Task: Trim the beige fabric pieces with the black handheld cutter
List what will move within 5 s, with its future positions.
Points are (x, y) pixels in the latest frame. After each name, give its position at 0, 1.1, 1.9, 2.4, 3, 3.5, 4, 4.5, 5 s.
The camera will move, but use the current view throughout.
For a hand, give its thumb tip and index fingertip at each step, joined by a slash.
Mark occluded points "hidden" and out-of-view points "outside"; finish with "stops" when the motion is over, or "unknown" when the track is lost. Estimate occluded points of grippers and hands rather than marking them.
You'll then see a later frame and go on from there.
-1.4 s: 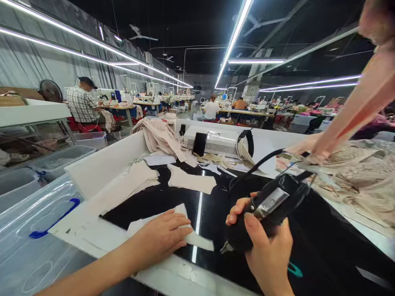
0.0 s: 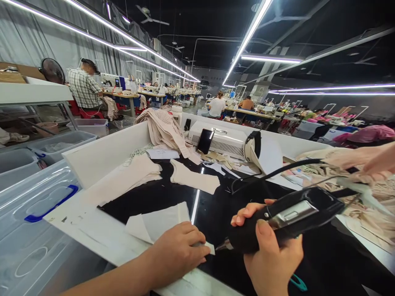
black handheld cutter: (284, 219) (277, 219) (268, 210) (255, 206) (271, 213) (266, 219) (275, 223) (267, 201) (251, 198)
beige fabric piece: (165, 225) (165, 225) (167, 225) (167, 224) (166, 224) (166, 224) (165, 224) (183, 232) (177, 245)
left hand: (206, 256)/(209, 254) (204, 258)/(208, 253) (194, 254)/(199, 255) (195, 252)/(199, 254) (195, 256)/(197, 255) (195, 255)/(198, 255) (194, 256)/(199, 256) (173, 244)/(179, 247) (192, 244)/(209, 227)
right hand: (255, 213)/(267, 204) (247, 215)/(261, 207) (241, 204)/(256, 198) (231, 201)/(246, 196) (242, 208)/(257, 201) (239, 213)/(252, 204) (245, 214)/(259, 207) (245, 195)/(255, 191) (236, 193)/(241, 194)

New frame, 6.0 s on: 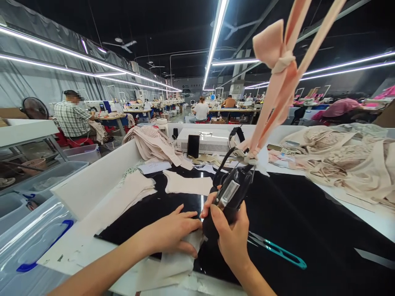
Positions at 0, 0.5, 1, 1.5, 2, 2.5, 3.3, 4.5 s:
black handheld cutter: (228, 199) (227, 205) (233, 197) (240, 199) (258, 215) (258, 203) (227, 185) (241, 197)
beige fabric piece: (178, 260) (174, 264) (188, 257) (185, 252) (186, 255) (184, 255) (182, 256) (188, 260)
left hand: (196, 254)/(207, 236) (196, 263)/(210, 235) (185, 252)/(186, 248) (176, 243)/(188, 244) (186, 231)/(192, 231) (186, 232)/(187, 237) (186, 232)/(186, 238) (191, 243)/(193, 243)
right hand: (211, 202)/(218, 191) (208, 207)/(216, 195) (210, 203)/(221, 196) (210, 198)/(220, 191) (223, 212)/(232, 204) (216, 196)/(229, 187) (198, 183)/(208, 179) (211, 195)/(223, 188)

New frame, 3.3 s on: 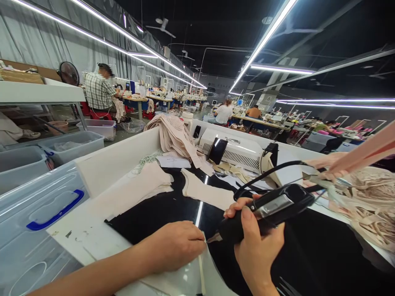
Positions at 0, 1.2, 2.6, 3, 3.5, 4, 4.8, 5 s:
black handheld cutter: (268, 211) (334, 261) hidden hidden outside (321, 276) (312, 234) outside
beige fabric piece: (194, 275) (206, 290) (187, 271) (187, 269) (186, 265) (188, 267) (190, 279) (207, 271)
left hand: (203, 249)/(201, 255) (208, 265)/(209, 264) (217, 289)/(219, 293) (213, 295)/outside (209, 290)/(216, 295) (207, 292)/outside (209, 266)/(205, 264) (206, 255)/(201, 253)
right hand: (242, 203)/(254, 201) (265, 228)/(279, 221) (295, 270)/(311, 261) (298, 269)/(312, 259) (274, 250)/(286, 242) (260, 235)/(274, 230) (260, 231)/(281, 214) unknown

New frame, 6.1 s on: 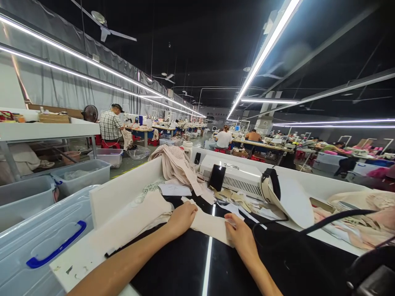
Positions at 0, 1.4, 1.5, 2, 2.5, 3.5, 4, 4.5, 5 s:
black handheld cutter: (376, 275) (376, 275) (376, 275) (376, 275) (376, 275) (376, 275) (374, 275) (373, 275) outside
beige fabric piece: (137, 217) (161, 239) (168, 265) outside outside (182, 277) (184, 278) (185, 281) (185, 278)
left hand: (194, 212)/(198, 212) (167, 218)/(163, 223) (179, 239)/(173, 243) (206, 272)/(188, 283) (209, 281)/(192, 293) outside outside outside outside
right hand: (229, 221)/(224, 218) (191, 257)/(182, 258) (199, 250)/(185, 262) (203, 287)/(192, 284) outside (221, 261)/(219, 270) unknown

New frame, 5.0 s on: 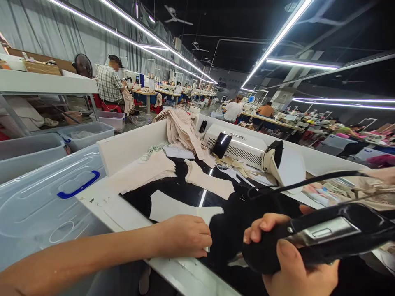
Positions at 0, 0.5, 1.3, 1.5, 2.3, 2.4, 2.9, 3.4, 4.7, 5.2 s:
black handheld cutter: (315, 238) (285, 232) (283, 229) (283, 227) (282, 227) (282, 227) (288, 224) (278, 224) (314, 216) (299, 204)
beige fabric piece: (184, 214) (184, 213) (184, 213) (183, 213) (182, 213) (182, 213) (182, 213) (182, 213) (180, 221) (174, 219)
left hand: (206, 252)/(201, 248) (209, 246)/(202, 247) (204, 247)/(205, 247) (204, 255)/(207, 246) (204, 259)/(204, 244) (204, 258)/(203, 243) (204, 258)/(204, 244) (204, 257)/(204, 244) (202, 253)/(206, 250) (220, 246)/(226, 238)
right hand: (275, 227)/(301, 205) (252, 223)/(281, 207) (248, 219)/(277, 205) (249, 219)/(276, 206) (248, 218)/(276, 206) (248, 218)/(276, 206) (252, 216)/(282, 205) (245, 215)/(275, 205) (276, 205)/(295, 204) (262, 197)/(276, 195)

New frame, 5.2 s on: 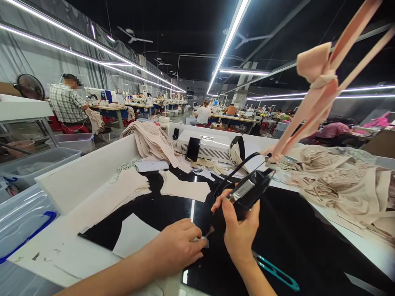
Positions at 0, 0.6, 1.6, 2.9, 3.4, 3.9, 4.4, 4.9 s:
black handheld cutter: (244, 197) (245, 197) (244, 197) (246, 201) (254, 211) (248, 205) (244, 203) (248, 204)
beige fabric piece: (151, 244) (151, 244) (150, 243) (152, 243) (160, 247) stops
left hand: (203, 257)/(206, 246) (199, 255)/(204, 244) (198, 253)/(201, 243) (198, 252)/(202, 244) (185, 254)/(190, 252) stops
right hand: (222, 196)/(234, 190) (224, 195)/(236, 193) (224, 193)/(234, 193) (223, 198)/(235, 194) (229, 208)/(245, 201) (224, 201)/(243, 193) (221, 201)/(238, 193) (225, 200)/(244, 193)

